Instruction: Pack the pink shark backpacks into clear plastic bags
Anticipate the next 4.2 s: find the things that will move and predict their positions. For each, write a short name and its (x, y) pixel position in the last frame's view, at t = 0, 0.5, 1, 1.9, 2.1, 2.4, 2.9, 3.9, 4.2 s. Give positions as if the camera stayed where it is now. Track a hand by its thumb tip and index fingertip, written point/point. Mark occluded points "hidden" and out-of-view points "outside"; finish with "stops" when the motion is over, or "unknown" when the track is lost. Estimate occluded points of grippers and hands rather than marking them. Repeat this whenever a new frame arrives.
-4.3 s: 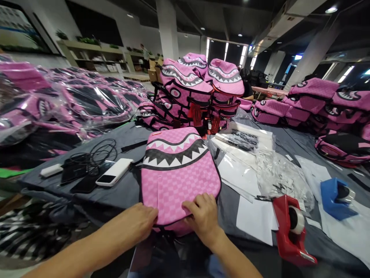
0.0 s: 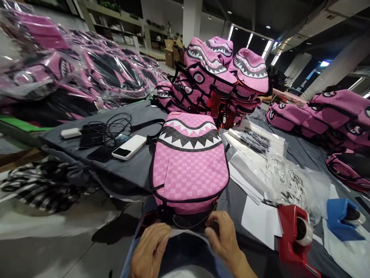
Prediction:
white tissue paper sheet: (188, 238) (188, 241) (180, 230) (205, 226) (208, 224) (211, 220) (195, 224) (191, 225) (191, 223)
left hand: (164, 238)/(170, 237) (162, 256)/(170, 256) (169, 204)/(167, 208) (176, 230)/(187, 230) (175, 230)/(192, 226) (181, 228)/(189, 225) (182, 225)/(182, 224) (173, 226)/(177, 223) (177, 224)/(178, 224)
right hand: (206, 229)/(207, 221) (215, 234)/(208, 234) (209, 228)/(195, 221) (219, 210)/(221, 216) (212, 205)/(220, 204) (229, 203)/(229, 204) (208, 218)/(209, 218) (209, 220)/(211, 222) (209, 218)/(208, 220)

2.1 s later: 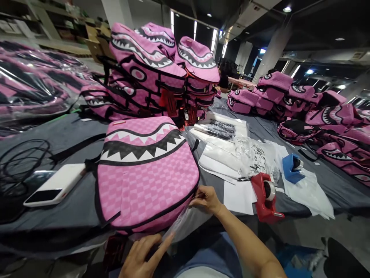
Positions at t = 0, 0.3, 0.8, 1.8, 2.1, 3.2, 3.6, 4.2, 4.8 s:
pink shark backpack: (147, 171) (147, 171) (147, 171) (147, 171) (147, 171) (149, 172) (145, 159) (140, 166) (141, 166)
white tissue paper sheet: (186, 224) (188, 219) (174, 231) (169, 234) (170, 232) (168, 234) (148, 194) (148, 214) (156, 222)
left hand: (153, 249)/(171, 235) (160, 243)/(169, 234) (160, 239)/(160, 238) (150, 246)/(153, 240) (155, 241)/(155, 241) (148, 234)/(149, 238) (116, 195)/(120, 198) unknown
right hand: (188, 204)/(198, 199) (204, 195)/(206, 196) (189, 218)/(190, 217) (190, 219)/(192, 220) (190, 217)/(190, 219) (188, 220)/(189, 209) (173, 184)/(185, 172) (170, 207)/(182, 195) (182, 205)/(185, 207)

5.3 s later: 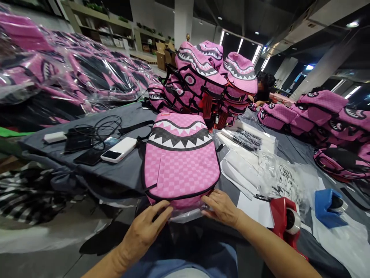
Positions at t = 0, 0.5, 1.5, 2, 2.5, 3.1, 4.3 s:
white tissue paper sheet: (186, 215) (187, 216) (185, 216) (179, 223) (199, 213) (202, 209) (182, 214)
left hand: (165, 216)/(172, 210) (164, 214)/(174, 213) (159, 222)/(171, 223) (155, 241)/(172, 239) (194, 222)/(188, 229) (188, 220)/(186, 222) (156, 209)/(173, 211)
right hand: (201, 213)/(200, 202) (200, 203)/(203, 205) (199, 215)/(202, 207) (202, 213)/(203, 217) (207, 214)/(210, 212) (212, 193)/(212, 201) (191, 220)/(198, 216)

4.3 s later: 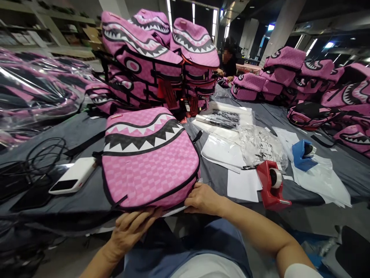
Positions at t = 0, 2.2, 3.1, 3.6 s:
white tissue paper sheet: (172, 211) hidden (190, 185) (193, 184)
right hand: (183, 212)/(190, 206) (249, 206)/(246, 215) (191, 199)/(193, 199) (195, 199)/(192, 200)

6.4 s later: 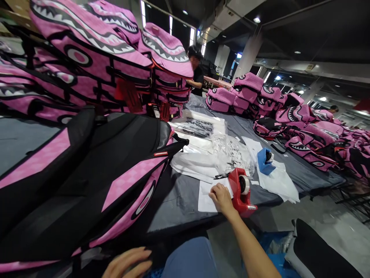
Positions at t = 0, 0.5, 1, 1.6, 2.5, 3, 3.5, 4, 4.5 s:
white tissue paper sheet: (212, 196) (204, 231) (160, 253) (161, 256) (103, 254) (95, 265) (73, 276) (81, 271) (81, 264)
right hand: (212, 192)/(212, 195) (214, 222)/(204, 202) (168, 230)/(164, 234) (161, 226)/(174, 234) (117, 246)/(121, 241) (121, 239)/(117, 242) (89, 252)/(96, 265) (107, 266)/(97, 268) (103, 244)/(110, 249)

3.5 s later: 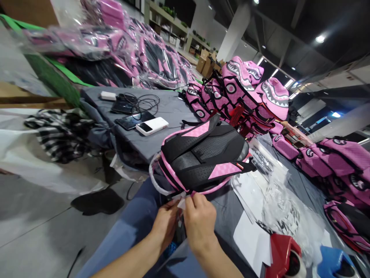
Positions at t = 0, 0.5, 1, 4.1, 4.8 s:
white tissue paper sheet: (182, 204) (181, 204) (182, 200) (189, 223) (190, 213)
left hand: (189, 205)/(184, 202) (186, 206)/(185, 204) (188, 205)/(182, 202) (192, 206)/(190, 206) (192, 215)/(182, 208)
right hand: (192, 198)/(186, 208) (184, 214)/(180, 209) (191, 199)/(188, 205) (239, 257)/(230, 266) (195, 203)/(195, 209)

